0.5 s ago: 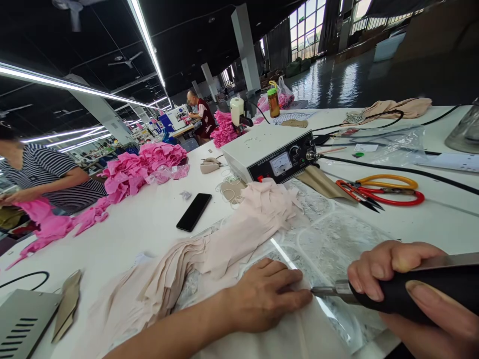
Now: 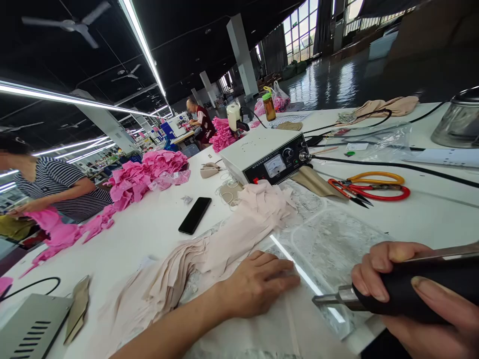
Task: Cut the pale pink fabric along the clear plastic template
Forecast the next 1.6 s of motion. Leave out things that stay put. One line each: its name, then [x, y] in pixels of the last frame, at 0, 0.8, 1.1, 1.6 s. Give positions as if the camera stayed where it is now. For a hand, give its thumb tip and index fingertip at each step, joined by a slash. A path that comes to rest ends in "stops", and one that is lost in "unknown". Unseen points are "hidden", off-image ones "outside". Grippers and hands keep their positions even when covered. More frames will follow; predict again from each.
pale pink fabric piece: [281, 323] [284, 338] stops
left hand: [281, 286]/[298, 283] [300, 318]/[306, 301] stops

